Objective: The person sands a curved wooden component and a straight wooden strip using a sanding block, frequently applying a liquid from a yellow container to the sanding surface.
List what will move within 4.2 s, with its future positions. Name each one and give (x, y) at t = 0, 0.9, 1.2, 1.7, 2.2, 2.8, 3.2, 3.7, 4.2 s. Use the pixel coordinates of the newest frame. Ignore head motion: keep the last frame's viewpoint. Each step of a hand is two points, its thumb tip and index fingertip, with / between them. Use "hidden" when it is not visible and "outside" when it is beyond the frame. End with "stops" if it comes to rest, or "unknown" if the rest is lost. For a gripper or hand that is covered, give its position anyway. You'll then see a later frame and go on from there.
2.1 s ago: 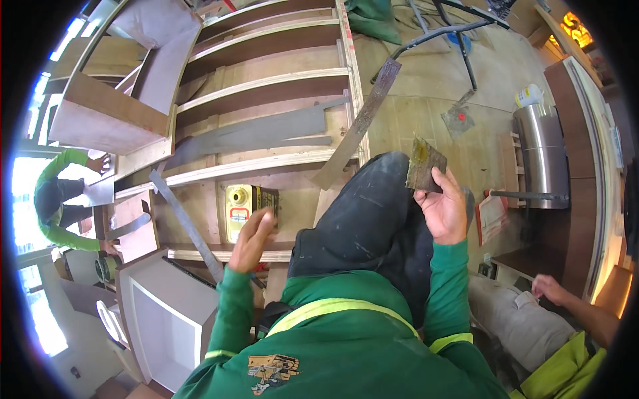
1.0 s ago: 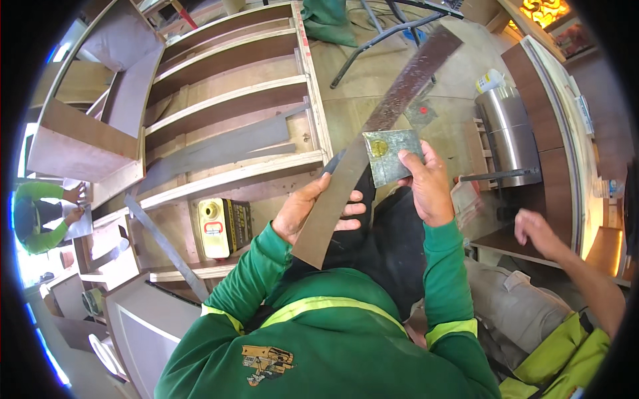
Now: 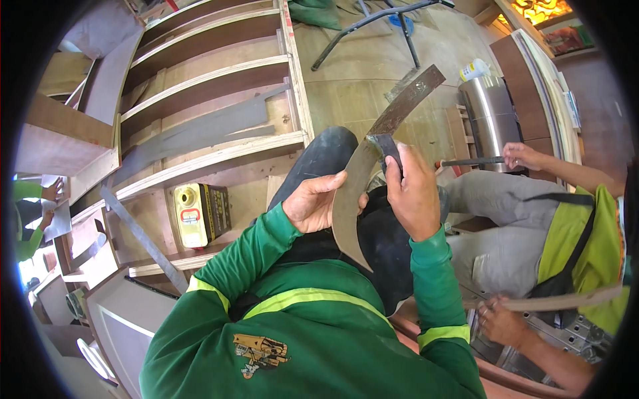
long brown laminate strip: (369, 150) (382, 140) (372, 142) (364, 142) (344, 187) (298, 187) (314, 184) (316, 182) (318, 178)
square gray scraper pad: (386, 150) (389, 138) (369, 162) (366, 158) (367, 222) (324, 210) (327, 205) (327, 202) (329, 198)
short narrow plywood plank: hidden hidden hidden hidden hidden (219, 298) (219, 298) (219, 298) (223, 320)
left hand: (337, 171)/(364, 179) (343, 167)/(370, 177) (335, 163)/(362, 171) (335, 164)/(361, 174) (345, 211)/(363, 216) (286, 219)/(319, 216) (258, 250)/(276, 241) (239, 289)/(239, 293) (237, 293)/(226, 294)
right hand: (392, 160)/(395, 145) (399, 156)/(396, 140) (382, 183)/(375, 159) (382, 176)/(375, 158) (375, 222)/(369, 209) (335, 215)/(325, 203) (336, 208)/(327, 197) (334, 202)/(330, 194) (335, 199)/(335, 192)

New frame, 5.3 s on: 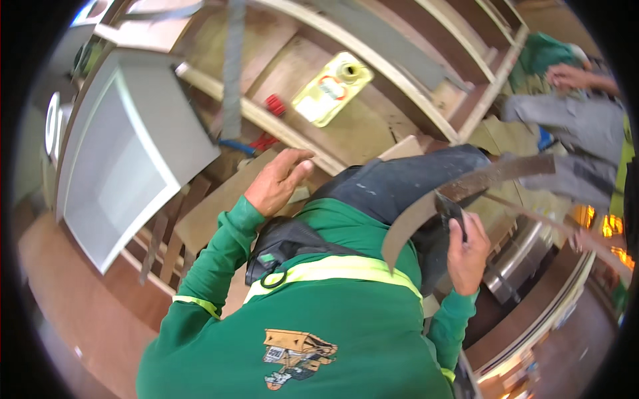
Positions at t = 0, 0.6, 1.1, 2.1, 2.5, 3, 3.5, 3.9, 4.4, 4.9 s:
long brown laminate strip: (459, 188) (468, 210) (509, 232) (509, 325) (444, 391) outside outside outside outside outside
square gray scraper pad: (450, 213) (471, 227) (513, 242) (509, 339) (443, 398) outside outside outside outside outside
left hand: (313, 172)/(313, 167) (435, 227)/(433, 213) (496, 235)/(488, 244) (482, 355)/(487, 333) outside/(436, 394) outside outside outside outside outside
right hand: (457, 221)/(458, 210) (474, 235)/(476, 227) (518, 244)/(516, 241) (517, 337)/(514, 331) (453, 396)/(447, 394) outside outside/(419, 398) outside outside outside

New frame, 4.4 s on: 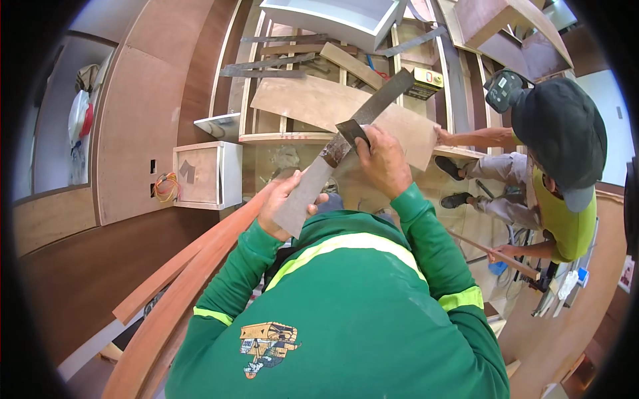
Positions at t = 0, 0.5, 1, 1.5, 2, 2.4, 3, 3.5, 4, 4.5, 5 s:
long brown laminate strip: (341, 145) (331, 149) (340, 141) (342, 137) (346, 122) (361, 118) (372, 107) (364, 96) (382, 90) (379, 99) (376, 112)
square gray scraper pad: (352, 134) (320, 160) (363, 131) (337, 154) (332, 157) (339, 162) (370, 176) (372, 189) (419, 153) (393, 157) (377, 199)
left hand: (295, 172)/(317, 170) (296, 169)/(317, 167) (292, 164)/(313, 168) (298, 158)/(320, 160) (315, 147)/(335, 149) (324, 136)/(346, 146) (350, 129)/(373, 134) (344, 115)/(369, 117) (364, 102)/(390, 102) (362, 110)/(391, 111) (355, 119)/(384, 121)
right hand: (360, 141)/(359, 133) (329, 174)/(325, 163) (371, 140)/(370, 131) (349, 165)/(344, 152) (344, 175)/(339, 160) (361, 183)/(350, 165) (380, 200)/(374, 181) (392, 212)/(379, 190) (438, 181)/(433, 156) (406, 186)/(398, 158) (401, 218)/(387, 195)

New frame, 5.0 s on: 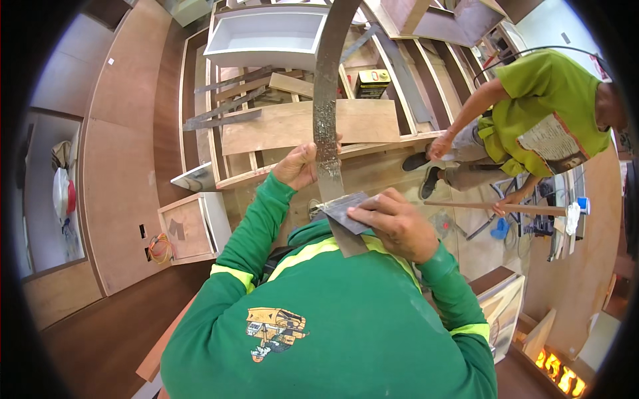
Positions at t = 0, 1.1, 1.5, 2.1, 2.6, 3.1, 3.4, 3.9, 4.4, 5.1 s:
long brown laminate strip: (326, 130) (349, 127) (340, 129) (332, 125) (334, 121) (341, 117) (340, 115) (350, 110) (390, 126) (376, 127)
square gray scraper pad: (346, 211) (393, 106) (349, 137) (338, 165) (339, 182) (344, 176) (352, 162) (407, 174) (436, 217) (435, 181)
left hand: (307, 143)/(337, 135) (320, 144)/(346, 143) (315, 144)/(341, 146) (313, 142)/(339, 139) (318, 131)/(340, 133) (321, 118)/(343, 118) (322, 116)/(341, 119) (326, 128)/(342, 134) (357, 133)/(361, 145) (339, 129)/(346, 141)
right hand: (374, 222)/(353, 205) (403, 116)/(402, 105) (370, 151)/(359, 138) (365, 175)/(351, 162) (365, 195)/(350, 180) (362, 198)/(348, 174) (370, 186)/(360, 163) (416, 189)/(413, 176) (442, 223)/(439, 218) (443, 184)/(439, 184)

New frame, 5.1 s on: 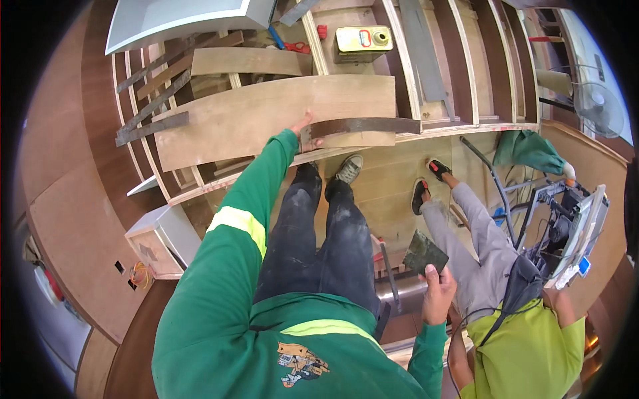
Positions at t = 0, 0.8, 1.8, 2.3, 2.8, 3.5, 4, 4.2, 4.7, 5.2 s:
long brown laminate strip: (359, 125) (515, 197) stops
square gray scraper pad: (424, 254) (435, 207) (474, 167) (466, 123) (443, 140) (433, 142) (437, 126) (439, 121) (454, 105) (473, 116)
yellow adhesive can: (363, 43) (363, 43) (386, 43) (431, 68) (433, 106) (449, 114) (470, 95) (470, 83) (447, 52) (414, 38)
left hand: (308, 112)/(319, 125) (321, 82)/(289, 45) (376, 64)/(366, 31) (395, 83)/(418, 30) (390, 123)/(422, 56) (386, 129)/(432, 45) (406, 102)/(449, 25) (403, 85)/(445, 15) (385, 72)/outside (401, 68)/(364, 23)
right hand: (431, 266)/(428, 258) (443, 220)/(441, 213) (481, 174)/(478, 167) (475, 130)/(469, 124) (453, 147)/(444, 141) (444, 150)/(433, 140) (450, 134)/(436, 124) (450, 128)/(438, 119) (465, 115)/(457, 105) (490, 121)/(475, 102)

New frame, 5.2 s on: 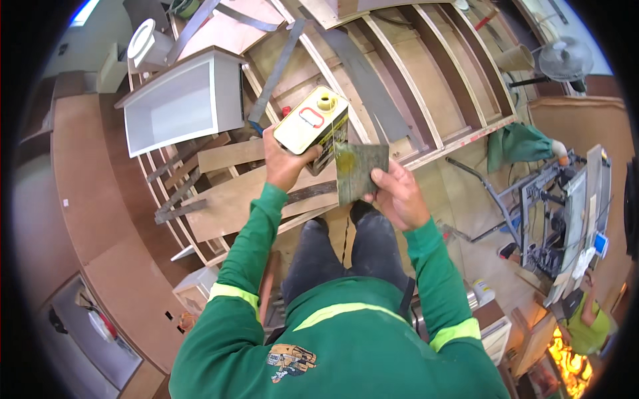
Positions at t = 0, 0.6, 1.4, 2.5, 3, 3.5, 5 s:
long brown laminate strip: (318, 190) (318, 190) (318, 190) (354, 208) (397, 222) (435, 285) (425, 281)
square gray scraper pad: (361, 173) (410, 217) (405, 225) (372, 289) (370, 308) (374, 341) (356, 348)
yellow adhesive can: (313, 124) (305, 91) (318, 102) stops
left hand: (317, 148)/(283, 124) (317, 97)/(287, 99) (306, 149)/(296, 149) (340, 216)/(342, 226) (341, 261)/(366, 254) (364, 292)/(384, 290) (371, 294)/(403, 284)
right hand: (377, 170)/(365, 158) (417, 214)/(410, 204) (413, 219)/(409, 212) (377, 296)/(378, 279) (379, 319)/(379, 301) (381, 350)/(385, 343) (357, 359)/(361, 359)

